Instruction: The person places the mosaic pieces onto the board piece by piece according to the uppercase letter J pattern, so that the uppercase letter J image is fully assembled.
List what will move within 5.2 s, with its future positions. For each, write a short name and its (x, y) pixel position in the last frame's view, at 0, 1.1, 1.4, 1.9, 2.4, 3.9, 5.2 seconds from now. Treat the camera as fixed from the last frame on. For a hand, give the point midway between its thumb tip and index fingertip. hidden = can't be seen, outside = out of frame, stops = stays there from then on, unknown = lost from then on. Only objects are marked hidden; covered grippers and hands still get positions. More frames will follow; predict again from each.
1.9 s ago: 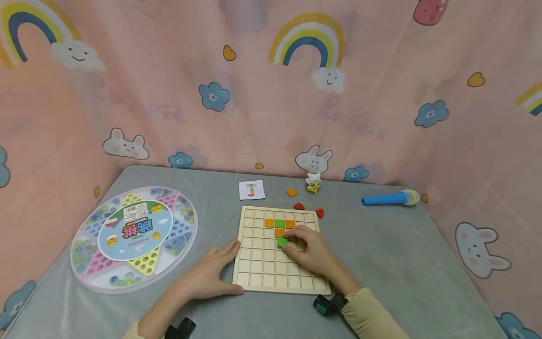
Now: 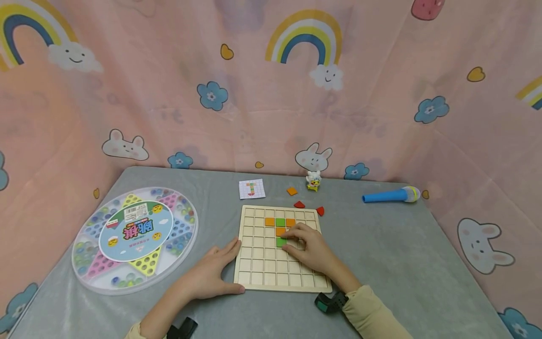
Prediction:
orange square tile: (292, 191) (292, 191) (292, 191) (290, 191) (292, 190) (289, 210) (282, 253)
right hand: (288, 242) (303, 201) (300, 192) (296, 188) (298, 189) (296, 211) (288, 254)

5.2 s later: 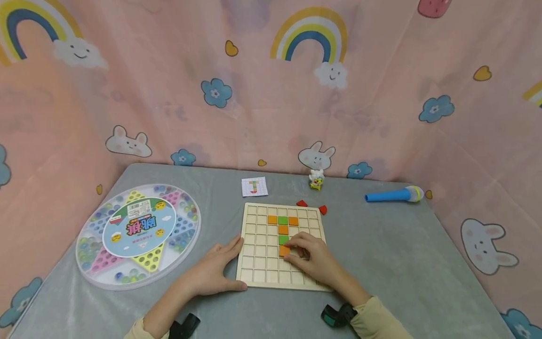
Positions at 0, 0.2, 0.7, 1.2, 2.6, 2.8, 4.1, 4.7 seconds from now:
red quarter-circle tile: (323, 210) (323, 210) (323, 210) (323, 210) (323, 210) (323, 210) (321, 215) (311, 222)
right hand: (290, 252) (291, 251) (291, 251) (290, 250) (331, 205) (330, 206) (324, 215) (315, 222)

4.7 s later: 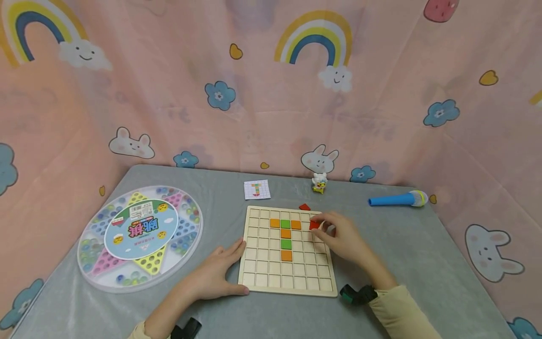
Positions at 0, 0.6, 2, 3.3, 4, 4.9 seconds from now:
red quarter-circle tile: (314, 226) (294, 252) (286, 268) stops
right hand: (318, 226) (297, 252) (291, 266) (299, 242) (311, 205) (311, 203)

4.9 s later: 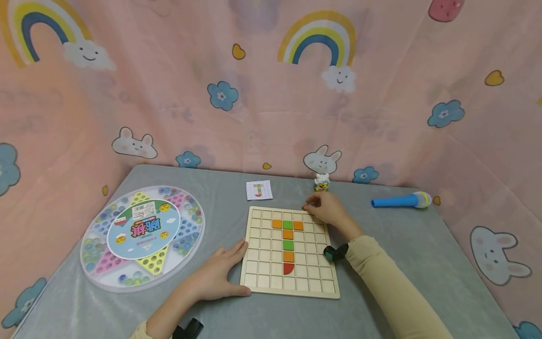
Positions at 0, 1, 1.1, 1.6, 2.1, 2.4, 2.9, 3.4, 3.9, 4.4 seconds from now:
red quarter-circle tile: (307, 206) (312, 204) (312, 204) (314, 205) (311, 207) (308, 210) (300, 217) (288, 236) (278, 265) (277, 268)
right hand: (313, 204) (318, 204) (319, 204) (320, 207) (318, 208) (314, 212) (307, 220) (295, 239) (284, 265) (282, 270)

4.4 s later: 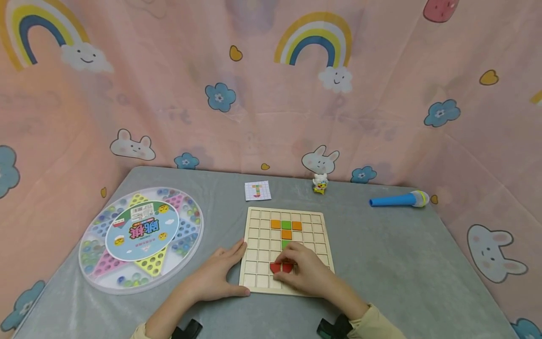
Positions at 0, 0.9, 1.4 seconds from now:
right hand: (281, 270) (284, 268) (283, 259)

